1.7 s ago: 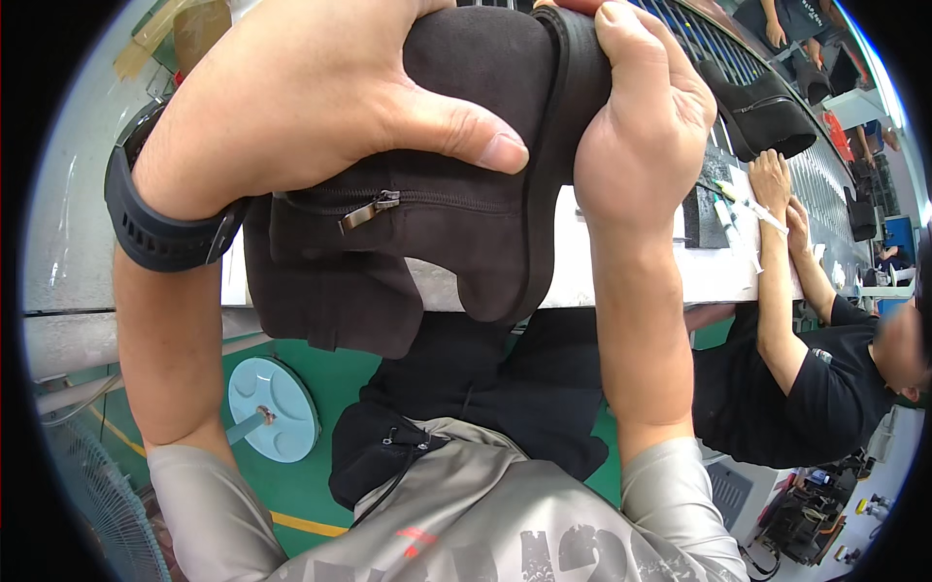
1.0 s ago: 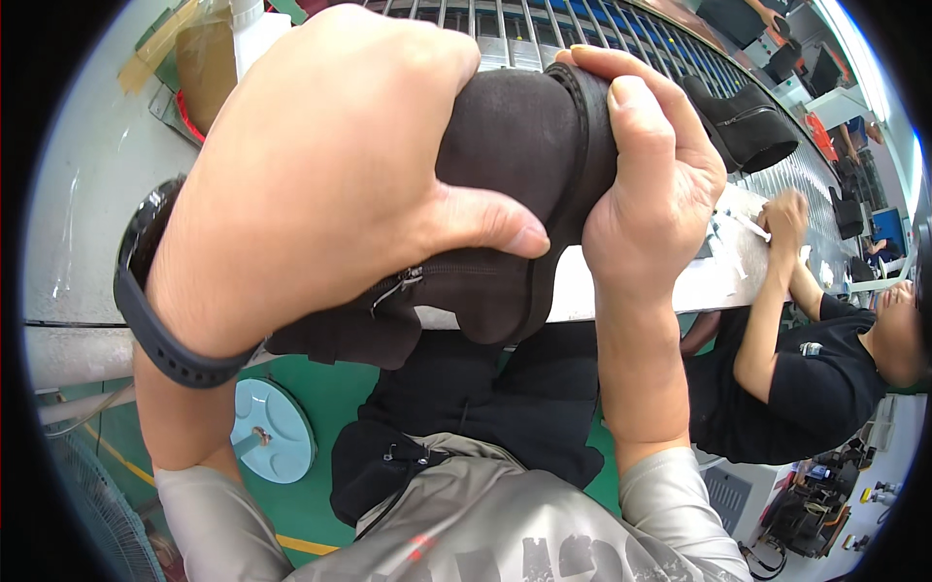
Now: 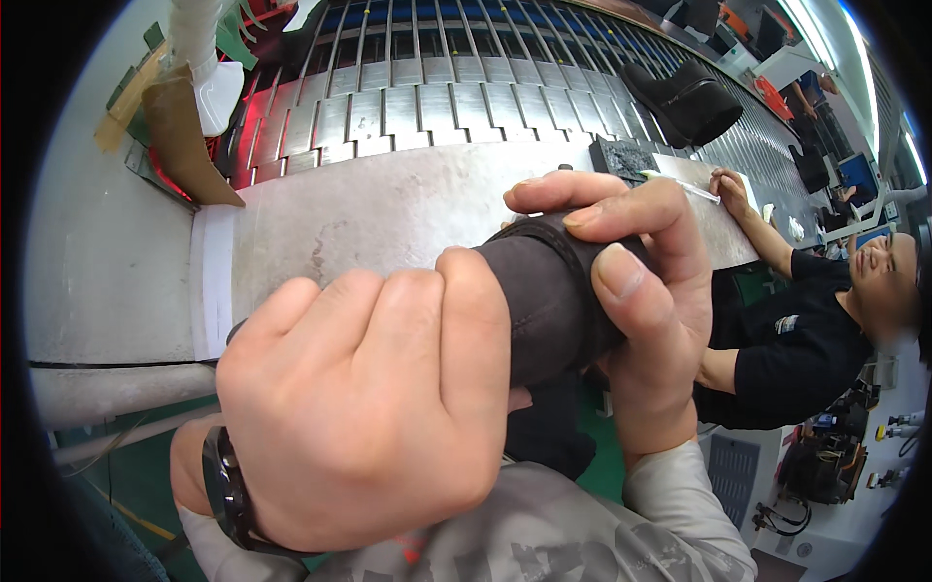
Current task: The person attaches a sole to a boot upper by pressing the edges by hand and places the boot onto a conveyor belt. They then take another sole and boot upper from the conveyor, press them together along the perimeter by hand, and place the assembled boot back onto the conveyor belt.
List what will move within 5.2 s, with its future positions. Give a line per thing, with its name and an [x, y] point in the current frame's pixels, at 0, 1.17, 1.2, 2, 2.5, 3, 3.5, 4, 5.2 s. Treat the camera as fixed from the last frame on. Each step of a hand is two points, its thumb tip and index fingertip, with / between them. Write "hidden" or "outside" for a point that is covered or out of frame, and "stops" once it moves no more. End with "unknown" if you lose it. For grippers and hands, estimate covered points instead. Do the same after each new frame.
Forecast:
dark suede zip boot with sole: [532, 306] [546, 248] [565, 270] [516, 369] [503, 355] [349, 248] [343, 246] [344, 242] [346, 253]
left hand: [499, 381]/[444, 256] [472, 315]/[490, 164] [476, 334]/[510, 196] [540, 461]/[558, 425] [533, 439]/[557, 415] [342, 347]/[316, 279] [398, 341]/[324, 263] [383, 332]/[329, 266] [376, 353]/[322, 280]
right hand: [610, 268]/[578, 222] [617, 263]/[585, 90] [644, 309]/[605, 96] [642, 393]/[606, 321] [627, 397]/[603, 308] [427, 347]/[382, 286] [392, 311]/[356, 286] [410, 315]/[361, 284] [427, 297]/[381, 264]

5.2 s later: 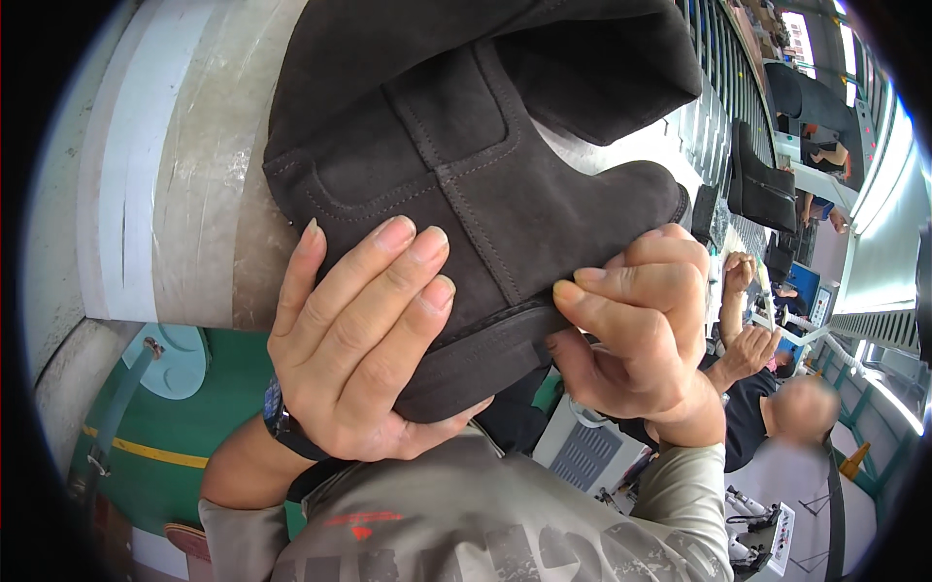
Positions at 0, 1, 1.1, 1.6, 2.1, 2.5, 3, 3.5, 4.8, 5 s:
dark suede zip boot with sole: [459, 196] [462, 173] [473, 178] [498, 227] [472, 238] [470, 233] [466, 238] [457, 250] [698, 427] [744, 433]
left hand: [464, 384]/[435, 267] [498, 391]/[448, 275] [530, 411]/[489, 272] [600, 172]/[567, 122] [575, 203]/[549, 148] [576, 194]/[545, 145] [577, 190]/[546, 149] [569, 196]/[524, 169] [638, 471]/[750, 422] [691, 491]/[797, 411]
right hand: [555, 323]/[564, 292] [566, 327]/[636, 169] [595, 243]/[725, 142] [695, 208]/[624, 231] [616, 192]/[631, 249] [607, 267]/[594, 300] [582, 269]/[607, 305] [535, 311]/[575, 266] [739, 416]/[696, 373] [783, 421]/[750, 375]

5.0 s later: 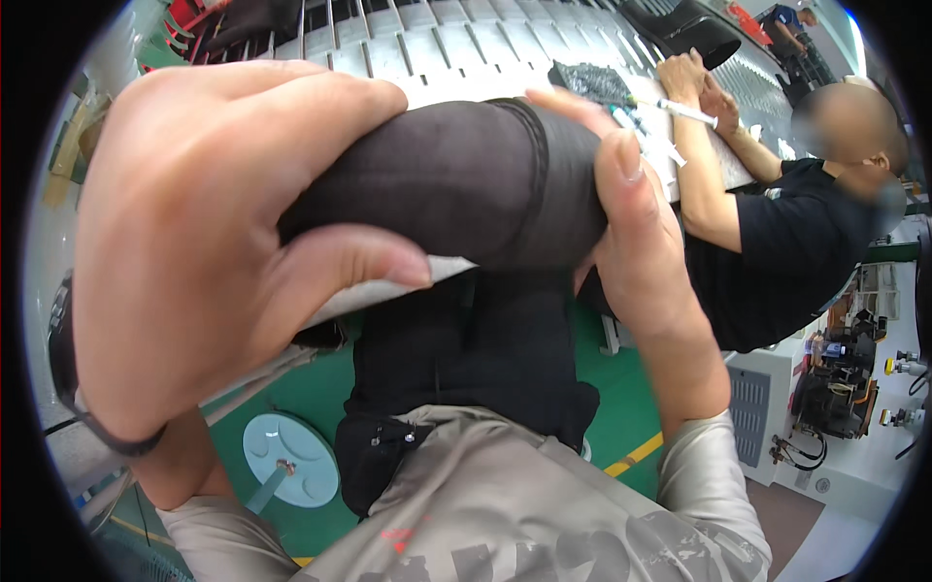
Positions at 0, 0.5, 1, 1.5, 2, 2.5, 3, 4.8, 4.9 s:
dark suede zip boot with sole: [437, 182] [401, 47] [446, 72] [417, 62] [442, 105] [408, 323] [520, 312] [416, 348] [416, 339]
left hand: [392, 286]/[380, 104] [404, 149]/[378, 22] [456, 85]/[430, 9] [468, 72]/[429, 1] outside [421, 102]/[478, 57] [337, 275]/[313, 241] [400, 287]/[311, 180] [398, 289]/[332, 189]
right hand: [607, 115]/[529, 134] [578, 12]/outside [572, 17]/[542, 4] [582, 78]/[524, 5] [467, 303]/[548, 99] [380, 385]/[518, 205] [523, 366]/[525, 292] [417, 404]/[412, 334] [421, 400]/[420, 330]

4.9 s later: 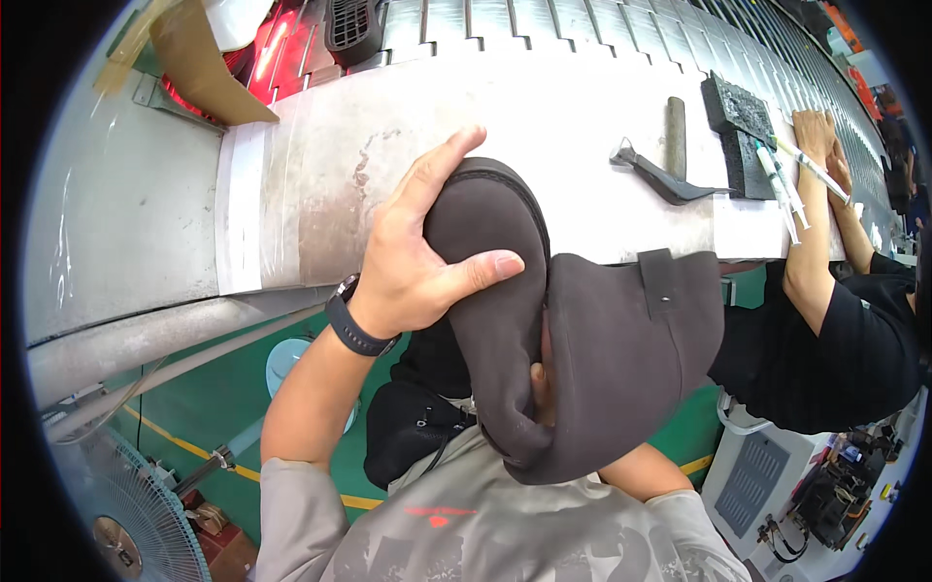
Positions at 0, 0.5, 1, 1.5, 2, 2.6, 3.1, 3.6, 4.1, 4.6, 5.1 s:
dark suede zip boot with sole: [532, 327] [535, 330] [545, 339] [556, 318] outside outside stops
black rubber sole: [354, 23] [354, 23] [354, 23] [354, 23] [354, 23] [354, 23] [354, 23] outside outside stops
black rubber sole: hidden hidden hidden hidden hidden hidden hidden hidden [246, 58] [398, 110] [394, 137]
left hand: [515, 262]/[469, 128] [506, 262]/[519, 145] [494, 252]/[537, 193] [492, 185]/[498, 167] [415, 229]/[402, 238] [405, 228]/[392, 237] [397, 194]/[382, 187] outside [257, 73]/[243, 69] [393, 135]/[395, 100] [366, 75]/[350, 86]
right hand: [498, 387]/[521, 312] [511, 378]/[532, 304] [523, 375]/[543, 305] [549, 478]/[540, 397] unknown

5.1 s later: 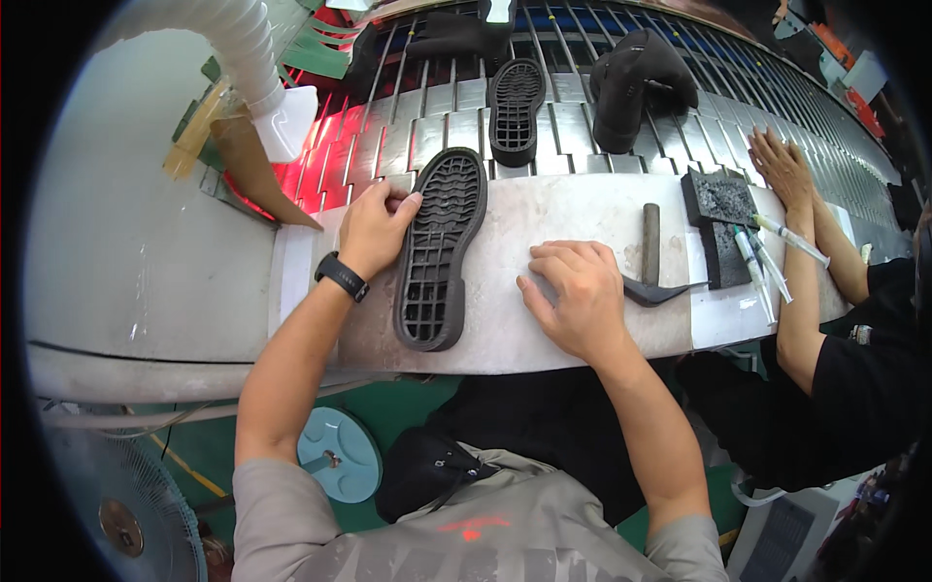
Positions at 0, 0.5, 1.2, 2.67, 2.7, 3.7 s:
black rubber sole: [440, 247] [451, 254] [406, 168] [230, 175] [233, 175] [356, 161]
left hand: [416, 192]/[402, 197] [423, 215]/[408, 198] [413, 226]/[390, 171] [212, 195]/[203, 196] [210, 198]/[201, 200] [381, 212]/[364, 194]
right hand: [530, 278]/[539, 266] [534, 275]/[541, 267] [516, 290]/[527, 272] [531, 298]/[528, 284] [531, 296]/[528, 282] [504, 294]/[509, 283]

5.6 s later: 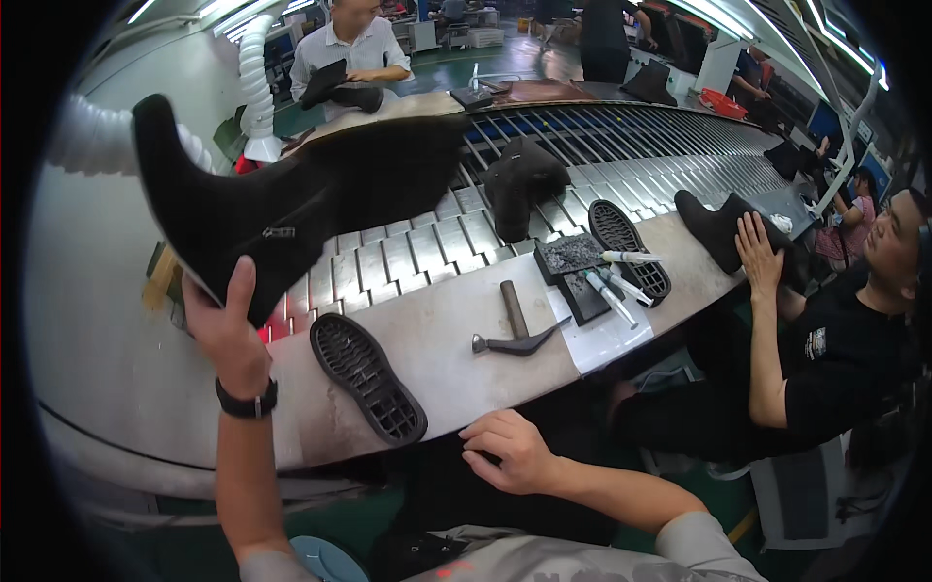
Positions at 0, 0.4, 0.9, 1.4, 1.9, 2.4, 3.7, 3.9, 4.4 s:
black rubber sole: [367, 378] [367, 378] [367, 378] [367, 378] [367, 378] [367, 378] [400, 453] stops
dark suede boot upper: [262, 218] [523, 482] [522, 476] [523, 473] [512, 476] [513, 492] [532, 457] stops
left hand: [239, 252]/[220, 229] [466, 523]/[464, 472] [504, 514]/[495, 471] [490, 521]/[485, 472] [500, 468]/[489, 417] [502, 496]/[487, 431] [336, 422]/[396, 408] [319, 423]/[390, 410] [309, 424]/[388, 392]
right hand: [469, 450]/[473, 444] [490, 481]/[483, 453] [499, 478]/[500, 444] [491, 477]/[476, 453] [531, 433]/[495, 419] [524, 430]/[488, 447] [531, 423]/[488, 441] [531, 424]/[488, 440] [534, 443]/[487, 464]

